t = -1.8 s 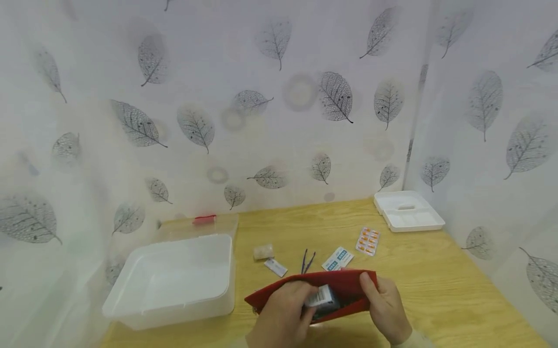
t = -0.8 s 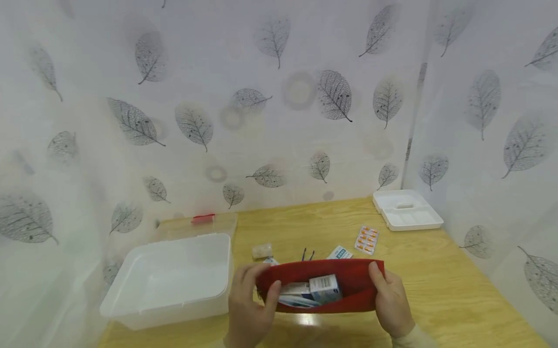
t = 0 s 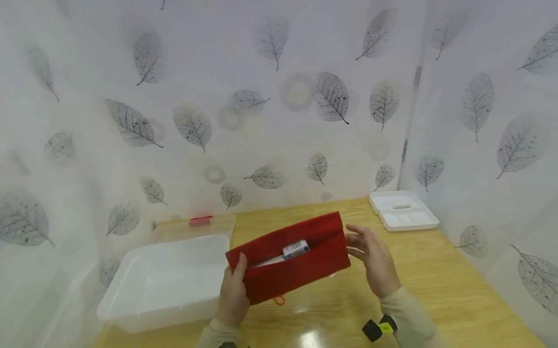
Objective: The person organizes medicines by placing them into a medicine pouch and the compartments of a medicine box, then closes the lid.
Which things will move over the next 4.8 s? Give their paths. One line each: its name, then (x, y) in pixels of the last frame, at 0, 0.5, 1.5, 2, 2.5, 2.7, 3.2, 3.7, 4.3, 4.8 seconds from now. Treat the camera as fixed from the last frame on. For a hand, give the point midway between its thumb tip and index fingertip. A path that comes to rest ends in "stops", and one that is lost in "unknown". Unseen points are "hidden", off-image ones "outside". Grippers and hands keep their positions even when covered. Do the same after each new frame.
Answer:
red zip pouch: (289, 259) (260, 235) (272, 245) (278, 257) (282, 263) (284, 262) (284, 260) (282, 258) (251, 241) (238, 233)
small medicine carton: (296, 249) (266, 224) (283, 240) (287, 254) (294, 259) (295, 258) (297, 261) (294, 258) (261, 233) (249, 222)
blue tweezers: (304, 261) (304, 261) (315, 260) (360, 224) (312, 238) hidden hidden hidden (284, 218) (266, 204)
left hand: (246, 252) (221, 238) (235, 244) (236, 253) (243, 257) (245, 257) (248, 257) (241, 253) (204, 239) (197, 235)
right hand: (355, 231) (317, 267) (328, 270) (400, 239) (337, 257) (329, 259) (323, 256) (318, 252) (333, 238) (282, 291)

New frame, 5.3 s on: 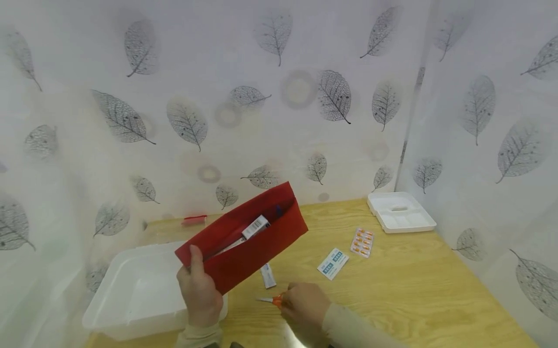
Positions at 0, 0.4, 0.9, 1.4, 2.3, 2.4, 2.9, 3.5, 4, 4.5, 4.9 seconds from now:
red zip pouch: (244, 239) (252, 242) (264, 250) (267, 255) (273, 265) (273, 265) (274, 265) (273, 263) (282, 266) (296, 263) (296, 263)
small medicine carton: (255, 228) (264, 232) (278, 243) (281, 251) (286, 260) (287, 262) (288, 262) (285, 260) (293, 263) (305, 259) (304, 256)
blue tweezers: (277, 213) (287, 217) (304, 232) (308, 242) hidden hidden hidden (313, 257) (322, 258) (336, 253) (338, 254)
orange-handled scissors: (275, 301) (287, 306) (293, 304) (306, 307) (318, 261) (314, 263) (308, 269) (317, 269) (329, 268) (339, 260) (342, 261)
left hand: (201, 239) (209, 240) (221, 243) (221, 249) (223, 261) (224, 262) (225, 265) (221, 259) (236, 252) (253, 261) (252, 263)
right hand: (285, 311) (295, 306) (298, 310) (313, 306) (333, 259) (327, 261) (320, 267) (334, 253) (338, 240) (350, 228) (353, 229)

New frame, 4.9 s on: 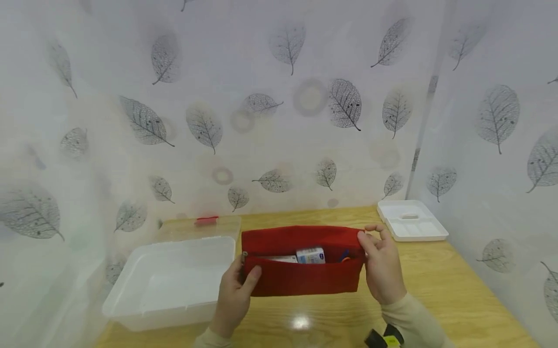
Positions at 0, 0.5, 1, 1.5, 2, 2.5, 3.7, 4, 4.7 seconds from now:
red zip pouch: (303, 263) (301, 263) (316, 254) (315, 253) (312, 259) (311, 264) (290, 281) (288, 283) (298, 287)
small medicine carton: (310, 256) (308, 257) (323, 256) (318, 255) (318, 260) (319, 266) hidden hidden hidden
left hand: (260, 261) (260, 264) (286, 270) (284, 268) (280, 266) (280, 278) (238, 278) (232, 279) (242, 268)
right hand: (360, 231) (351, 244) (286, 280) (283, 278) (280, 292) (293, 292) (345, 274) (356, 268) (339, 273)

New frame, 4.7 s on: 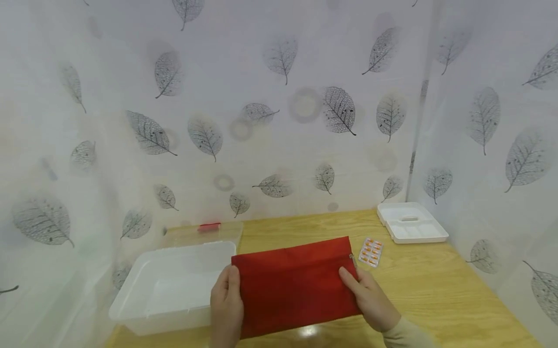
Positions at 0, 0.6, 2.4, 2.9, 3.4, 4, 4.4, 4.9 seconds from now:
red zip pouch: (294, 287) (282, 266) (178, 279) (200, 285) (205, 284) stops
translucent lidded medicine box: (177, 285) (177, 285) (185, 282) (201, 281) (200, 280) (200, 282) stops
left hand: (240, 270) (239, 264) (128, 271) (156, 281) (167, 288) (176, 296) (178, 278) (245, 305)
right hand: (334, 273) (317, 258) (239, 292) (249, 293) (249, 294) (248, 293) (267, 280) (379, 244)

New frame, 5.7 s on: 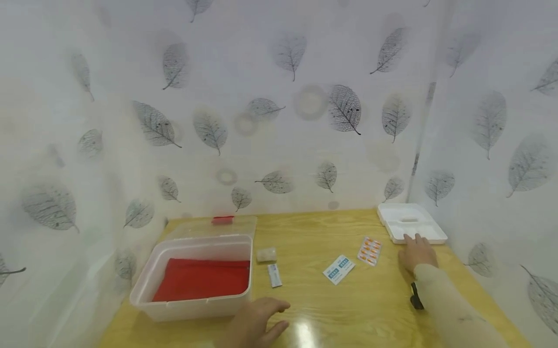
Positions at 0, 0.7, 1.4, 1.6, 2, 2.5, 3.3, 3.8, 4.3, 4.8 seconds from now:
white compartment tray: (412, 222) (411, 234) (390, 228) (369, 226) (339, 233) (313, 240) stops
white and blue adhesive bandage strip: (338, 269) (338, 269) (338, 269) (338, 269) (338, 269) (338, 269) (336, 271) (343, 274) (347, 276) (349, 273)
left hand: (289, 317) (289, 315) (294, 309) (297, 298) (303, 273) (306, 260) (304, 268) stops
right hand: (406, 245) (400, 257) (390, 249) (374, 249) (348, 254) (336, 259) (341, 258) (350, 271) (355, 274) (358, 271)

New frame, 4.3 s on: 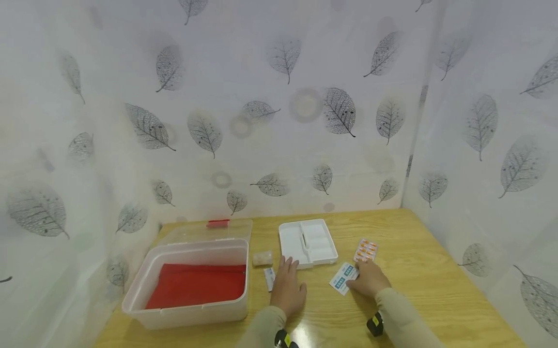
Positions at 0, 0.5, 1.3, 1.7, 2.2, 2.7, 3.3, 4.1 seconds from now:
white and blue adhesive bandage strip: (344, 278) (346, 275) (349, 287) (348, 285) (346, 284) (347, 285) (342, 266) (324, 261)
right hand: (352, 276) (354, 273) (345, 281) (345, 274) (343, 290) (342, 286) (340, 263) (326, 257)

